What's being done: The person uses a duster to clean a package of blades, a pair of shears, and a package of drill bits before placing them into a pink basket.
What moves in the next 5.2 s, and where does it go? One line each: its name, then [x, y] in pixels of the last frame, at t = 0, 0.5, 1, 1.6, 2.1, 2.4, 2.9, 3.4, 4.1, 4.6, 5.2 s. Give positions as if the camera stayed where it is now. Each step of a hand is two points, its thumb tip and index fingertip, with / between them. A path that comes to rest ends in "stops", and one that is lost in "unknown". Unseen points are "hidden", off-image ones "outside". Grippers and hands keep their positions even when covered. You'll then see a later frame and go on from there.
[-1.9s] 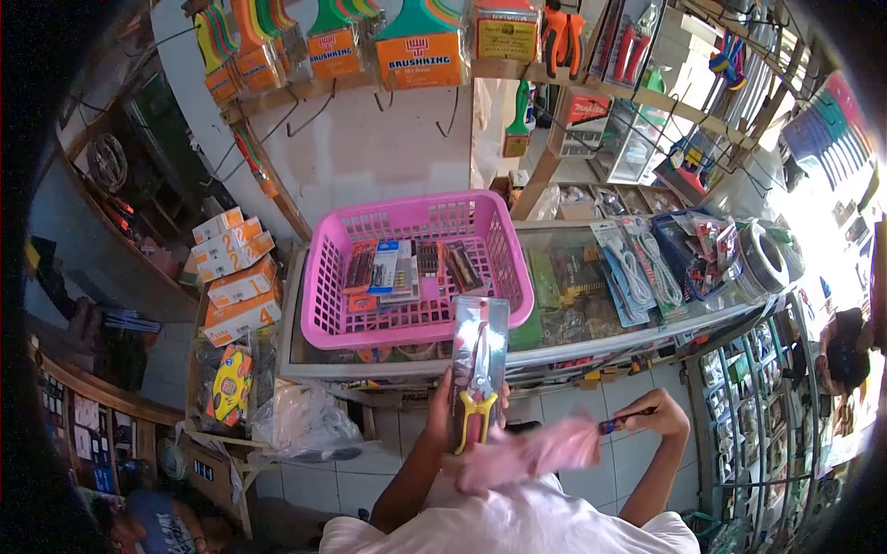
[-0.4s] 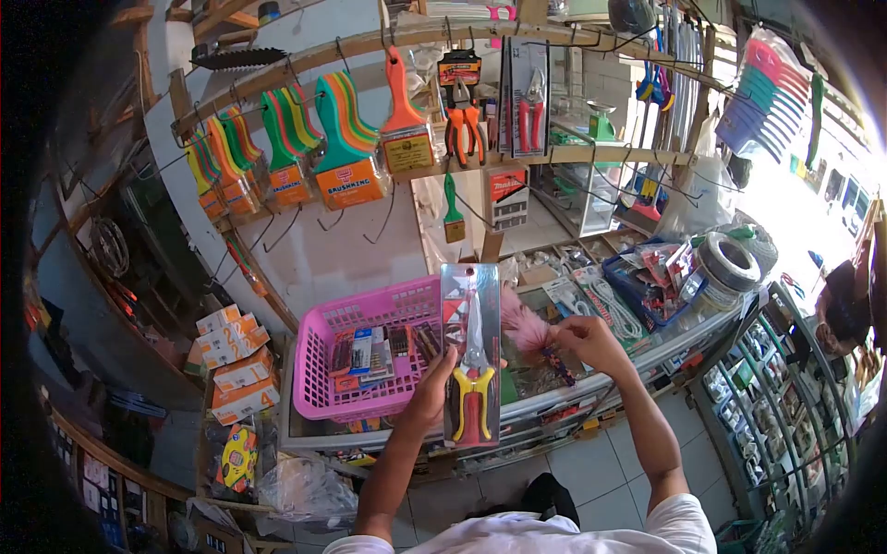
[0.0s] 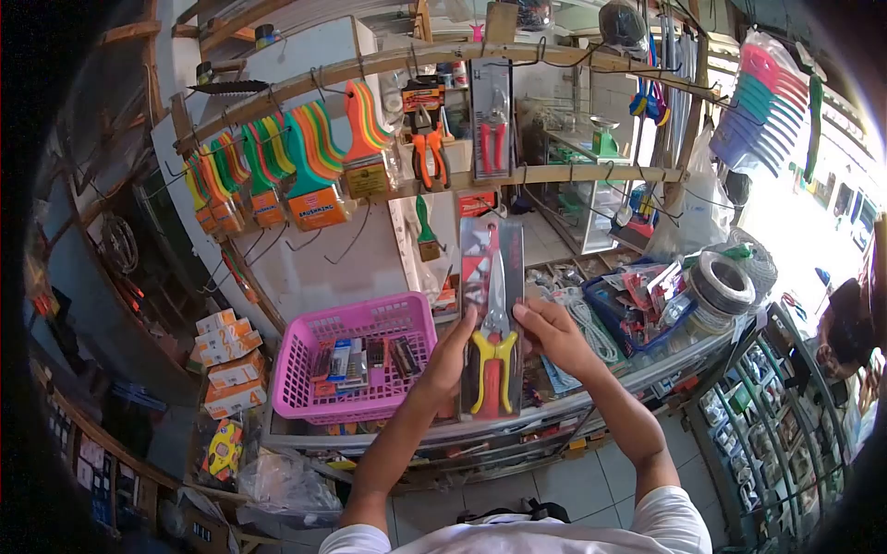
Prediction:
packaged yellow-handled shears: [491, 321] [566, 204] [573, 161] [585, 143] [588, 143] [567, 156] [530, 153] [507, 140] [487, 126] stops
left hand: [470, 308]/[500, 310] [559, 178]/[562, 186] [550, 117]/[556, 121] [558, 98]/[564, 114] [556, 104]/[565, 115] [550, 124]/[555, 134] [521, 130]/[511, 151] [499, 123]/[491, 145] [480, 118]/[466, 132] [486, 124]/[468, 123] [364, 355]/[352, 354]
right hand: [518, 307]/[516, 331] [590, 167]/[579, 189] [608, 119]/[590, 135] [614, 102]/[597, 123] [614, 104]/[591, 122] [596, 122]/[581, 140] [553, 129]/[557, 157] [523, 122]/[531, 145] [501, 115]/[506, 126] [510, 120]/[517, 130] [540, 382]/[540, 357]

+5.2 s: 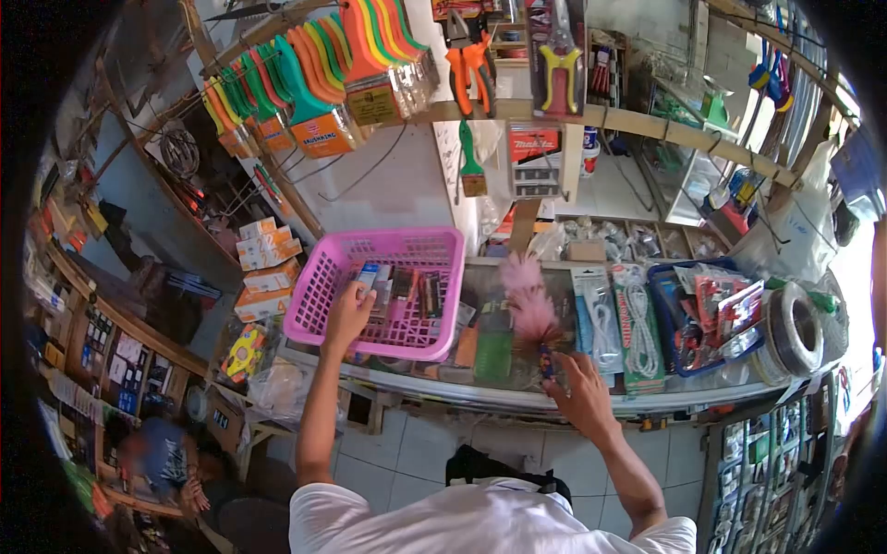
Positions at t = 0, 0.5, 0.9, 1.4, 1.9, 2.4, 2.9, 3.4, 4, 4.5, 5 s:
pink feather duster: [532, 312] [526, 306] [529, 304] [531, 302] [556, 299] [539, 393] [571, 390] [566, 407] [558, 440] [544, 441] [534, 425]
orange Camel bit package: [352, 288] [346, 294] [350, 290] [334, 266] [382, 323] [476, 376] [508, 400] [506, 400] [493, 392] [481, 394] [491, 394]
left hand: [374, 294]/[365, 289] [365, 297]/[347, 266] [363, 297]/[347, 266] [335, 268]/[343, 258] [364, 307]/[402, 304] [445, 341]/[503, 344] [487, 364]/[526, 370] [481, 371]/[523, 381] [469, 366]/[511, 367] [459, 369]/[501, 370] [467, 369]/[502, 369]
right hand: [550, 384]/[560, 355] [529, 361]/[542, 346] [526, 357]/[540, 351] [528, 358]/[543, 352] [546, 365]/[549, 360] [606, 442]/[601, 430] [637, 444]/[635, 426] [628, 459]/[626, 443] [628, 465]/[625, 448] [618, 457]/[614, 441] [606, 452]/[604, 436]

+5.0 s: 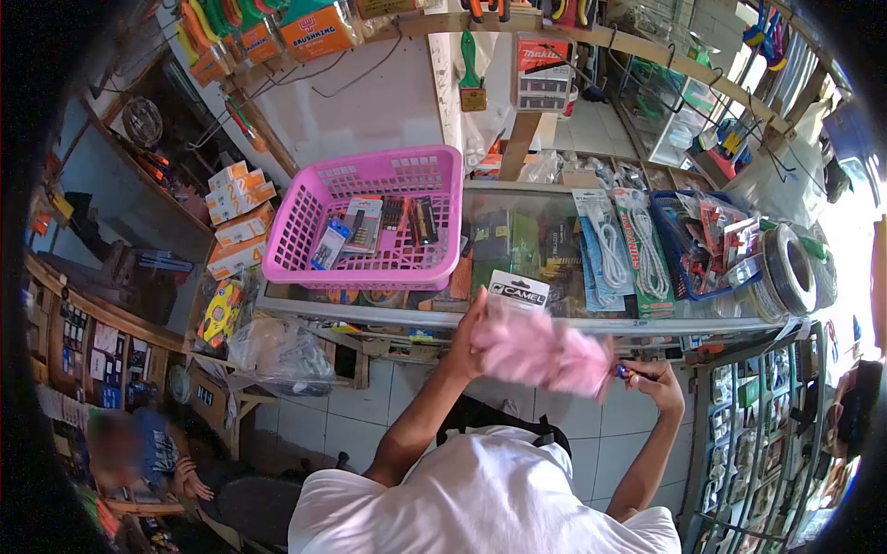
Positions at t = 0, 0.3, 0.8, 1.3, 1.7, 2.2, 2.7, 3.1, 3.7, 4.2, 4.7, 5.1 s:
pink feather duster: [550, 353] [563, 344] [570, 363] [562, 356] [551, 320] [542, 308] [556, 301] [541, 311] [676, 285] [521, 316] [520, 331] [544, 322]
orange Camel bit package: [511, 313] [515, 310] [524, 306] [521, 296] [515, 296] [508, 295] [501, 297] [502, 296] [502, 296] [494, 298] [492, 303] [493, 309]
left hand: [481, 288]/[519, 286] [483, 288]/[520, 288] [494, 284]/[535, 286] [497, 277]/[541, 275] [495, 293]/[523, 274] [479, 293]/[516, 275] [473, 279]/[511, 266] [495, 300]/[509, 266] [470, 279]/[511, 267] [473, 288]/[504, 272] [463, 299]/[500, 279] [462, 288]/[506, 275]
right hand: [632, 375]/[626, 359] [636, 373]/[629, 356] [635, 389]/[629, 374] [621, 384]/[612, 372] [593, 384]/[583, 372] [568, 385]/[565, 368] [565, 392]/[569, 372] [556, 399]/[561, 380] [638, 357]/[635, 342] [554, 391]/[553, 370] [570, 392]/[570, 371] [560, 398]/[560, 377]

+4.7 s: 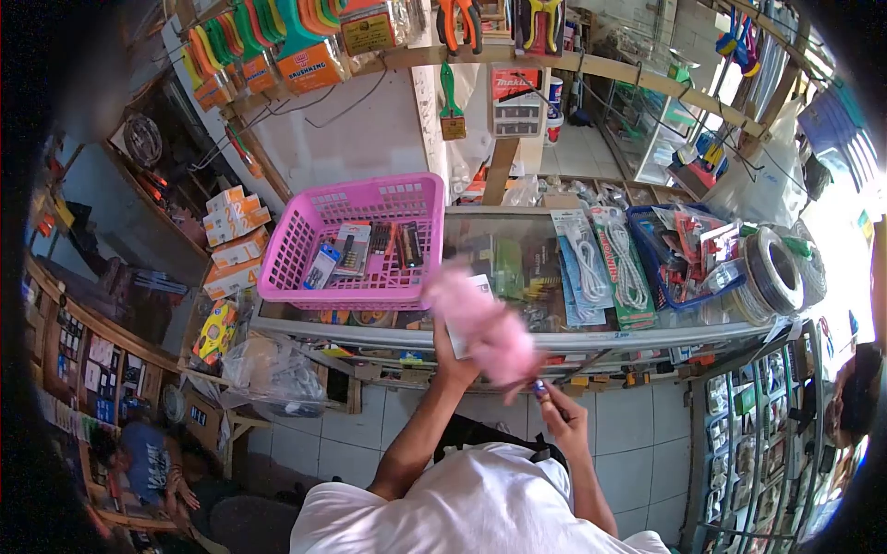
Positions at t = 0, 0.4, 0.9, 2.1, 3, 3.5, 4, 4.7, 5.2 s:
pink feather duster: [488, 332] [509, 325] [559, 308] [535, 308] [480, 248] stops
orange Camel bit package: [470, 316] [472, 323] [467, 322] [477, 320] [504, 293] [627, 172] [627, 167] [577, 100] [577, 100]
left hand: [443, 312]/[477, 293] [443, 303]/[484, 291] [452, 313]/[473, 306] [449, 309]/[482, 300] [505, 290]/[512, 281] [648, 157]/[647, 147] [645, 145]/[646, 140] [569, 229]/[545, 195] [413, 261]/[410, 241]
right hand: [551, 401]/[550, 381] [542, 407]/[542, 388] [584, 400]/[583, 380] [559, 393]/[561, 380] [536, 300]/[544, 277] [662, 196]/[660, 185] [666, 180]/[662, 173] [589, 125]/[588, 129] [580, 116]/[579, 114]

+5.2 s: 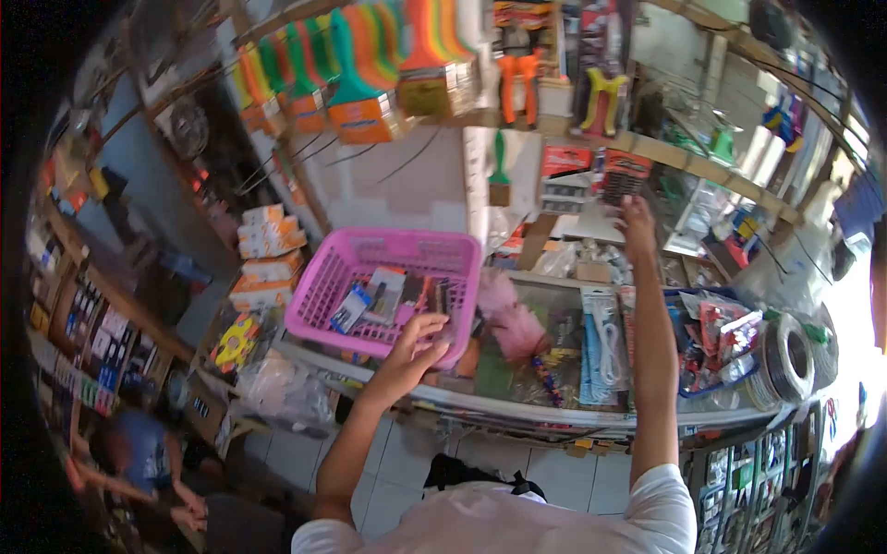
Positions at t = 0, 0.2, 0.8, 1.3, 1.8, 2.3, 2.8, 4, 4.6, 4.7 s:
pink feather duster: [516, 327] [516, 327] [516, 327] [516, 327] [516, 327] [516, 327] [516, 327] [522, 384] [504, 394] [523, 387]
Makita blade package: [385, 294] [385, 294] [384, 295] [385, 296] [408, 310] [420, 282] [490, 343] hidden [515, 354] [511, 360]
left hand: [445, 344]/[444, 318] [403, 312]/[403, 297] [400, 300]/[383, 263] [384, 289]/[383, 272] [405, 289]/[404, 288] [386, 265]/[385, 262] [452, 314]/[513, 329] [495, 353]/[529, 346] [492, 357]/[528, 347] [503, 370]/[529, 347]
right hand: [625, 199]/[624, 195] [631, 221]/[636, 218] [523, 280]/[522, 274] [528, 300]/[525, 296] [495, 293]/[492, 290] [446, 317]/[459, 295] [499, 380]/[503, 372] [538, 464]/[545, 449] stops

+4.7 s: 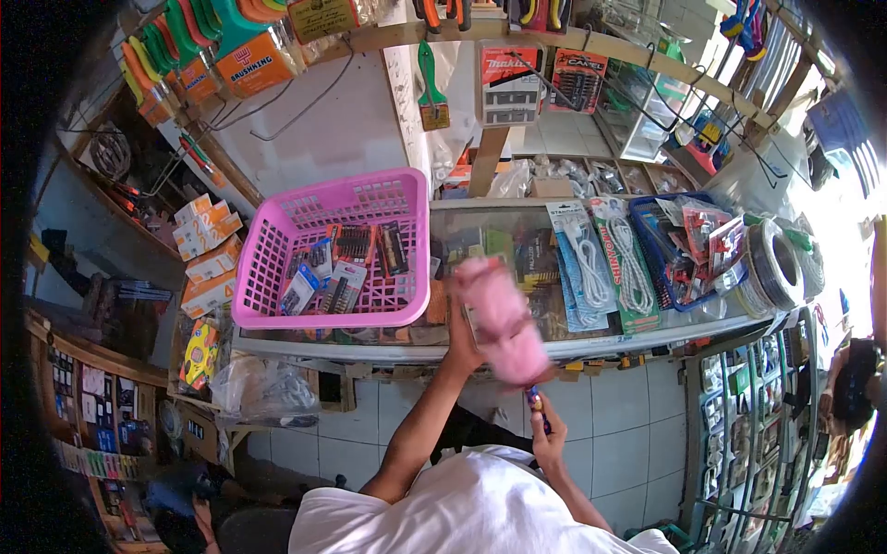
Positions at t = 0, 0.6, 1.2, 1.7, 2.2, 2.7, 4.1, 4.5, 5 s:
pink feather duster: [503, 327] [488, 358] [507, 328] [521, 337] [556, 335] [543, 354] [532, 278] [457, 233] [457, 233]
Makita blade package: [484, 302] [485, 298] [481, 308] [482, 312] [492, 294] [488, 300] [481, 318] [500, 302] [533, 256]
left hand: [477, 315]/[501, 282] [449, 286]/[504, 282] [454, 303]/[499, 280] [450, 298]/[495, 284] [477, 294]/[500, 283] [445, 293]/[502, 286] [442, 303]/[506, 289] [505, 288]/[528, 268] [501, 237]/[507, 232]
right hand: [535, 414]/[540, 395] [545, 426]/[551, 406] [541, 413]/[547, 395] [554, 419]/[558, 399] [581, 425]/[584, 406] [567, 434]/[572, 418] [566, 357]/[572, 334] [526, 321]/[522, 294] [558, 286]/[556, 264]

